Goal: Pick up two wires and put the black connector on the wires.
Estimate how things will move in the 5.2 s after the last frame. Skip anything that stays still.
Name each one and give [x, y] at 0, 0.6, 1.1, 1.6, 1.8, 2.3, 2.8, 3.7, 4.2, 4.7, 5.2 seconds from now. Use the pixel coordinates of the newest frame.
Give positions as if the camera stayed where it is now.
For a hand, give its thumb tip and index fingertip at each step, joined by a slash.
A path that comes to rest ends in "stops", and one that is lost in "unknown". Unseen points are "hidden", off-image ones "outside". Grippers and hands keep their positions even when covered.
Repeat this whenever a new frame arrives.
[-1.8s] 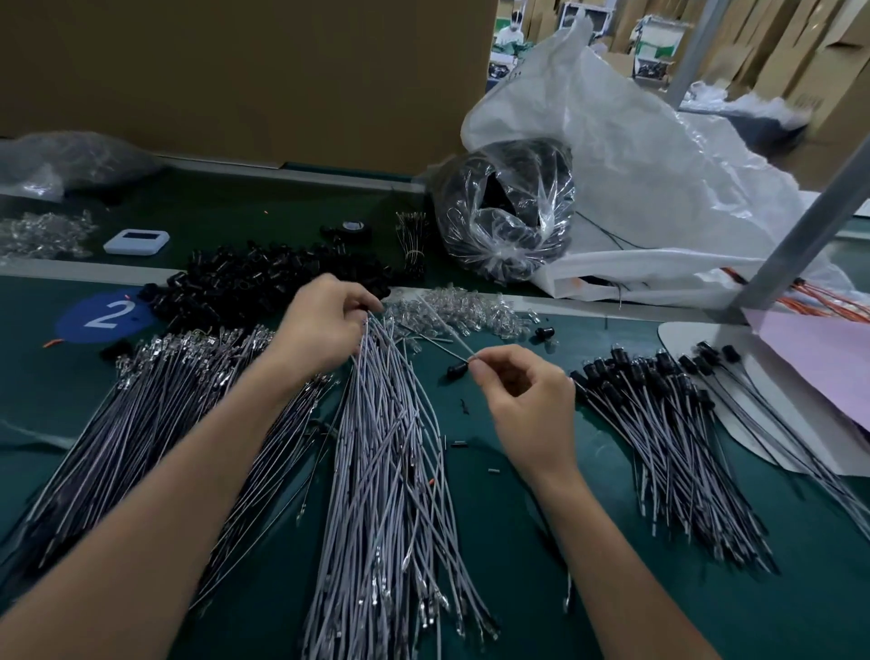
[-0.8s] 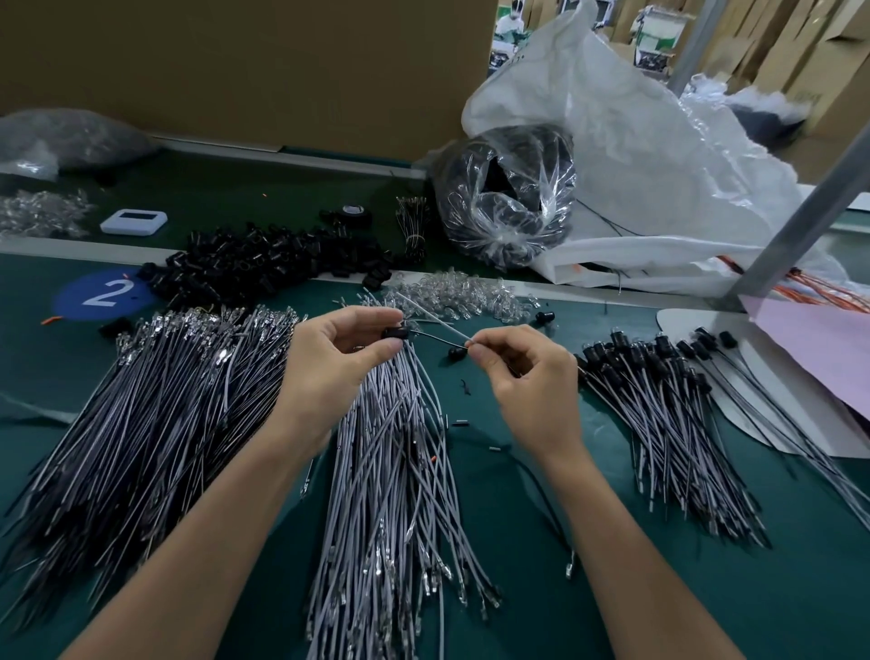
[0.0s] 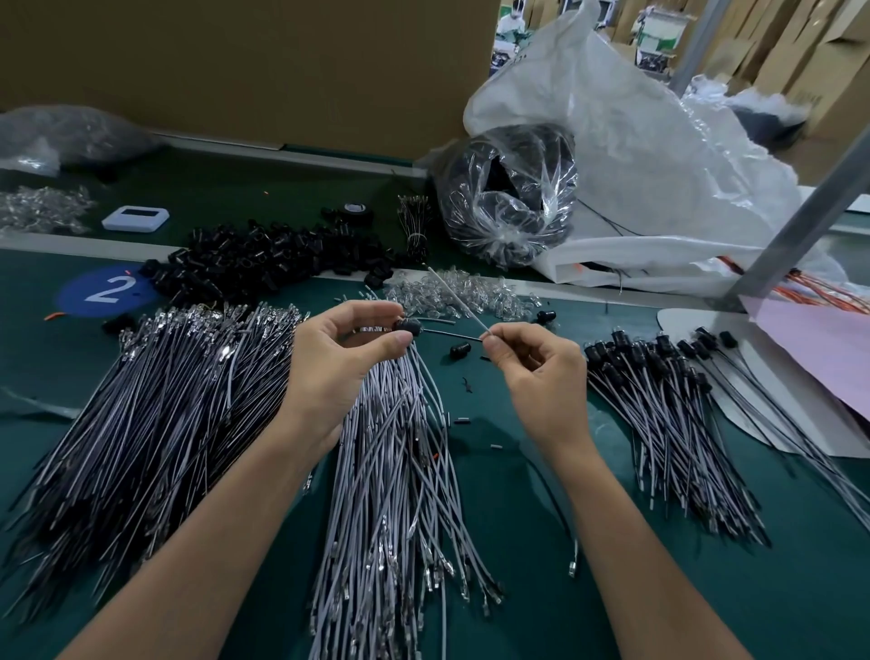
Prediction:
black connector: [406, 327] [423, 334] [377, 317] [378, 320] [375, 320] [367, 309] [360, 305] [382, 326] stops
grey wire: [527, 415] [507, 423] [512, 420] [499, 428] [513, 428] [555, 418] [532, 439] [521, 437] [515, 438] [512, 437] [500, 437]
short black wire: [483, 342] [452, 352] [424, 342] [424, 349] [424, 348] [419, 332] [414, 334] [417, 350] [420, 357] [422, 361] [433, 362]
left hand: [412, 342]/[402, 308] [411, 331]/[413, 324] [364, 321]/[359, 310] [365, 319]/[362, 306] [362, 321]/[359, 309] [354, 310]/[351, 297] [346, 305]/[345, 298] [376, 310]/[370, 303] [387, 324]/[360, 301] [394, 323]/[376, 308] [394, 324]/[393, 314]
right hand: [483, 339]/[481, 334] [455, 353]/[454, 348] [474, 349]/[471, 342] [466, 370]/[460, 378] [476, 355]/[467, 363] [534, 325]/[524, 323] [454, 365]/[452, 377] [445, 374]/[445, 380] [442, 371]/[444, 384] [436, 376]/[437, 384] [443, 361]/[451, 385]

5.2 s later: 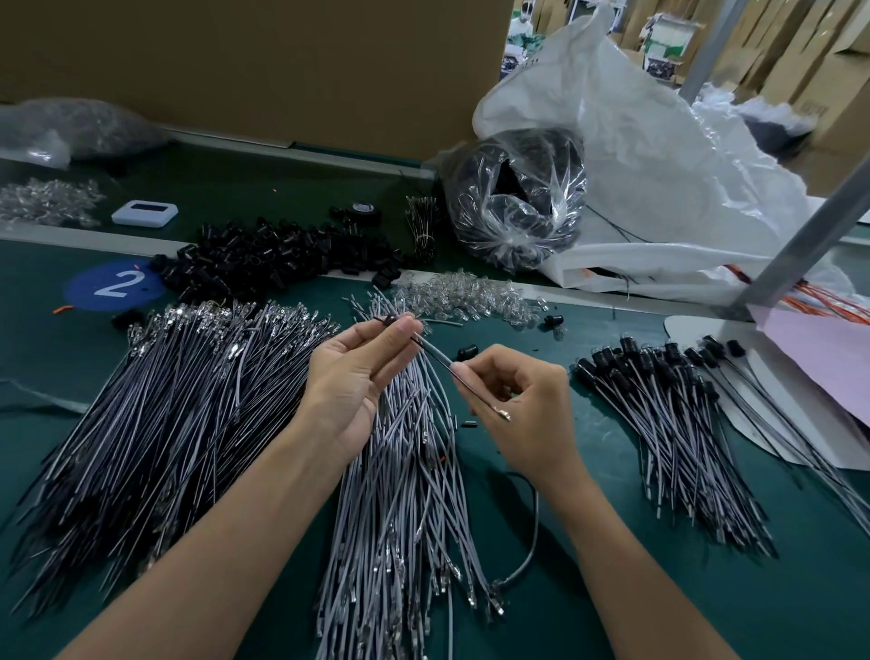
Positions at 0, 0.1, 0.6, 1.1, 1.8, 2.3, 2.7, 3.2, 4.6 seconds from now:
black connector: [391, 323] [395, 324] [419, 332] [429, 342] [456, 357] [481, 346] [478, 348] [491, 350] [512, 297]
grey wire: [510, 442] [514, 442] [518, 449] [521, 453] [533, 450] [505, 360] [502, 357] [421, 321] [579, 417]
short black wire: [443, 365] [447, 367] [454, 397] [464, 412] [480, 380] [416, 323] [415, 324] [421, 328] [552, 377]
left hand: [406, 326]/[404, 316] [412, 326]/[408, 320] [447, 347]/[431, 340] [460, 355]/[435, 358] [451, 341]/[452, 338] [352, 285]/[350, 284] [343, 284]/[333, 274] [260, 260]/[235, 253] [413, 306]/[433, 316]
right hand: [454, 364]/[461, 388] [451, 366]/[460, 388] [445, 367]/[444, 374] [449, 365]/[447, 364] [449, 364]/[461, 358] [477, 354]/[484, 349] [472, 358]/[482, 353] [485, 361]/[497, 355] [510, 326]/[508, 276]

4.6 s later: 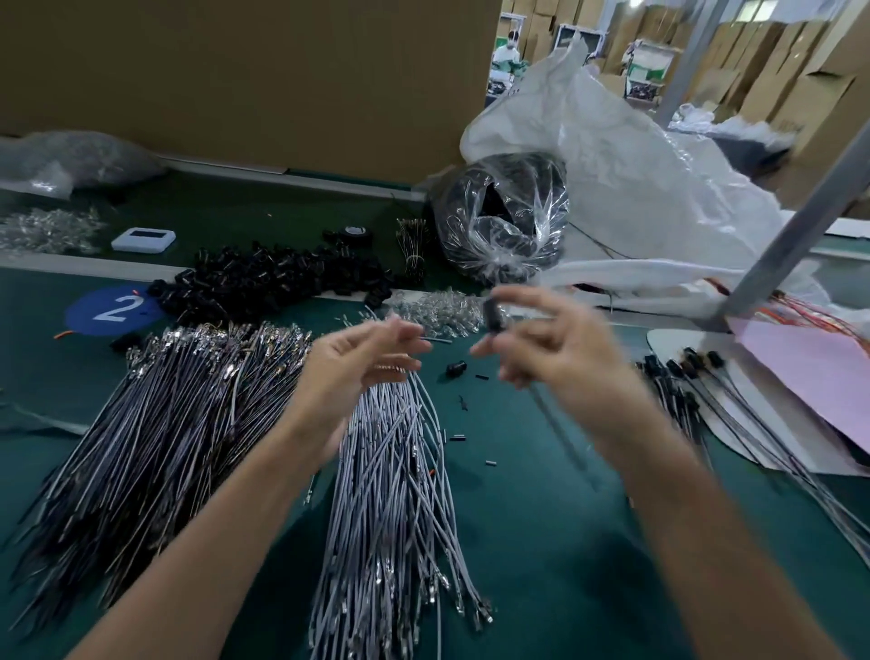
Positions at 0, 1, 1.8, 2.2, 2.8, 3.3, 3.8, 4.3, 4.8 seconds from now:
black connector: [492, 316] [425, 345] [414, 355] [415, 352] [417, 354] [417, 354] [416, 357] [411, 361] [421, 358]
grey wire: [557, 429] [505, 469] [502, 475] stops
short black wire: [531, 391] [444, 414] [441, 417] [440, 420] [442, 421] stops
left hand: [399, 326]/[419, 335] [423, 346]/[428, 341] [413, 336]/[411, 342] [405, 334]/[403, 323] [390, 326]/[394, 320] [402, 334]/[406, 324] [401, 335]/[399, 315] [410, 340]/[405, 304] [419, 341]/[401, 294]
right hand: [491, 343]/[488, 296] [418, 360]/[419, 355] [412, 369]/[423, 381] [414, 368]/[426, 383] [414, 367]/[428, 383] [416, 368]/[429, 381] [416, 370]/[431, 386] [409, 373]/[408, 377] [416, 370]/[414, 366]

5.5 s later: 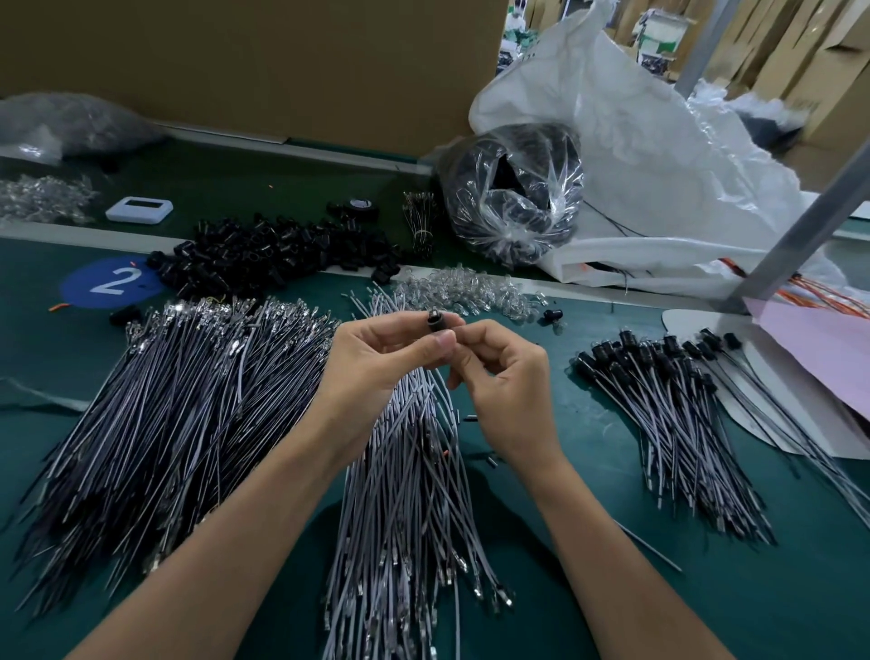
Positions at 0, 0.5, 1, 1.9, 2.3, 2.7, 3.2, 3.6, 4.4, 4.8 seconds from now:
left hand: [449, 342]/[456, 322] [453, 337]/[456, 319] [453, 340]/[457, 312] [452, 333]/[455, 313] [459, 338]/[460, 323] [452, 321]/[454, 308] [438, 322]/[441, 311] [441, 326]/[440, 311] [424, 308]/[428, 314] [420, 310]/[431, 308]

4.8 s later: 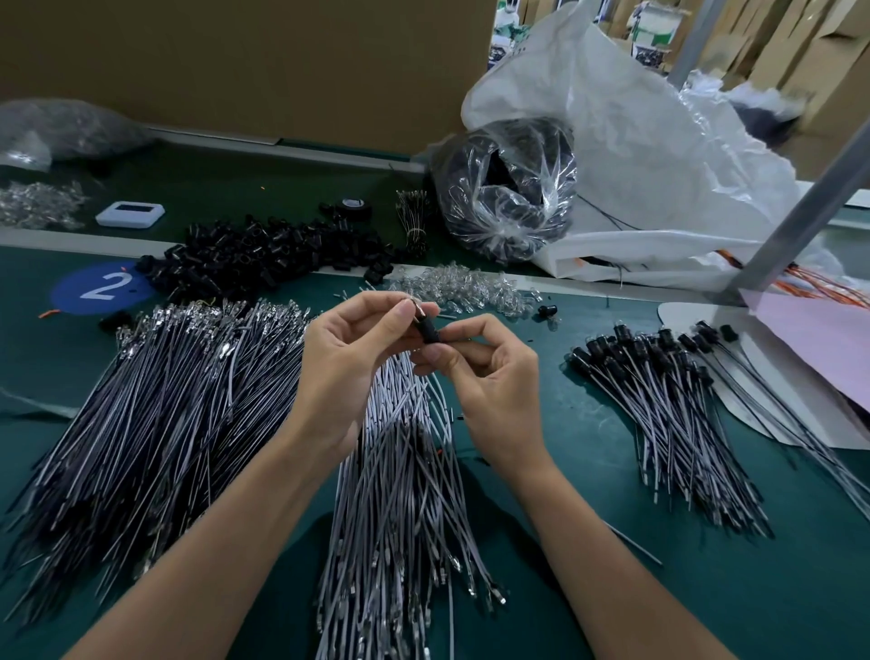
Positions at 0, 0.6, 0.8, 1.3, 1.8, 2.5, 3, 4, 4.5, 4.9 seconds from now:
black connector: [427, 329] [428, 336] [425, 337] [432, 335] [427, 340] [434, 323] [446, 326] [424, 314] [393, 295] [412, 304]
grey wire: [517, 463] [523, 459] [520, 459] [528, 461] [527, 462] [524, 461] [523, 463] [504, 466] [466, 483] [471, 487]
short black wire: [454, 401] [457, 403] [455, 403] [459, 402] [458, 403] [457, 398] [456, 397] [443, 397] [403, 380] [410, 385]
left hand: [409, 307]/[420, 306] [421, 319]/[423, 310] [420, 320]/[422, 315] [426, 320]/[426, 304] [423, 327]/[427, 326] [446, 340]/[454, 312] [463, 355]/[465, 323] [443, 334]/[450, 327] [398, 309]/[408, 304] [426, 324]/[419, 305]
right hand: [423, 346]/[441, 338] [426, 350]/[430, 333] [422, 354]/[423, 337] [427, 350]/[428, 337] [423, 351]/[420, 339] [429, 346]/[434, 357] [436, 345]/[443, 362] [417, 356]/[413, 360] [518, 325]/[508, 315] [509, 308]/[493, 308]

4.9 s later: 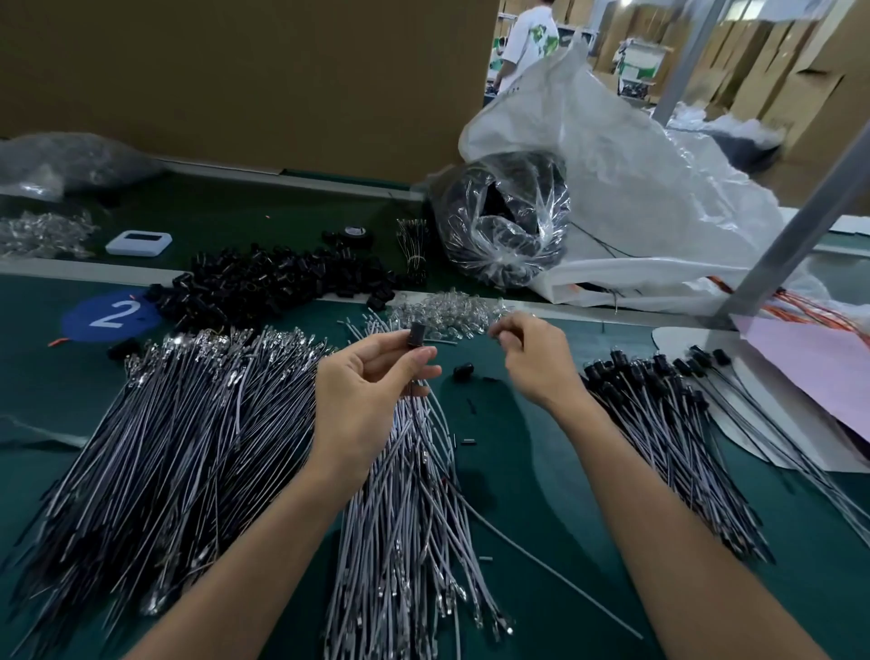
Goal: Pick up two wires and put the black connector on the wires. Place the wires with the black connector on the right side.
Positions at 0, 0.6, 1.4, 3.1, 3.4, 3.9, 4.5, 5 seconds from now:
black connector: [416, 333] [438, 359] [448, 379] hidden hidden hidden hidden hidden
grey wire: [476, 514] [478, 522] [477, 534] [842, 501] hidden hidden hidden hidden
short black wire: [415, 412] [417, 439] [419, 450] hidden hidden hidden hidden hidden
small clear LED bulb: [489, 331] [446, 346] [461, 373] hidden hidden hidden hidden hidden
grey wire: hidden hidden hidden hidden hidden hidden [435, 473] [421, 413]
left hand: [430, 353]/[423, 335] [440, 374]/[450, 348] [447, 392]/[452, 366] [410, 332]/[420, 326] [373, 337]/[380, 316] [377, 344]/[355, 309] [377, 338]/[364, 314] [449, 394]/[442, 389]
right hand: [509, 334]/[492, 334] [457, 347]/[450, 344] [466, 375]/[457, 369] [765, 316]/[756, 311] [638, 323]/[626, 317] [397, 389]/[429, 404] [420, 408]/[426, 393] [456, 352]/[458, 344]

